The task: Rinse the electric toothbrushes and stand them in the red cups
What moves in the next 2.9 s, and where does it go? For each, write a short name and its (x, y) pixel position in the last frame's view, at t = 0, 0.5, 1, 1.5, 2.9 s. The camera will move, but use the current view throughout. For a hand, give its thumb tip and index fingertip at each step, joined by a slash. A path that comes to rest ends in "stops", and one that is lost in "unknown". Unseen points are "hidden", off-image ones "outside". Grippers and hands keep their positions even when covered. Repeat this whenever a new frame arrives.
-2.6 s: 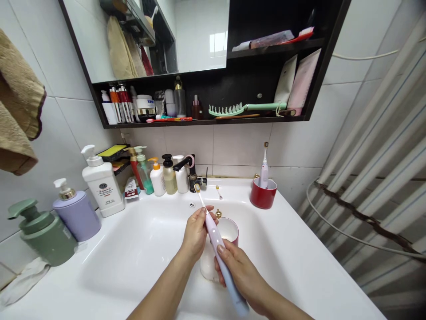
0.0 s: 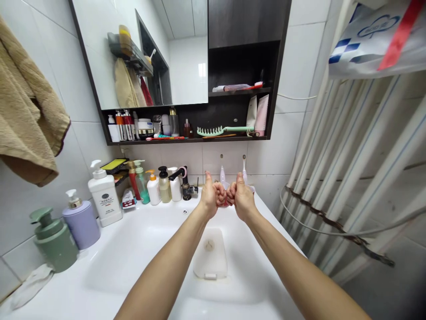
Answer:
pale lilac electric toothbrush: (244, 177) (245, 180) (233, 211) (199, 206) (202, 232)
red cup with white interior: (251, 191) (244, 197) (227, 238) (212, 234) (212, 227)
left hand: (205, 172)/(220, 191) (215, 203)/(219, 216) (231, 209)/(227, 201) (197, 197)/(196, 194) (192, 210)/(194, 211)
right hand: (238, 174)/(234, 193) (243, 196)/(245, 196) (228, 236)/(229, 236) (214, 237)/(215, 238) (206, 241)/(208, 250)

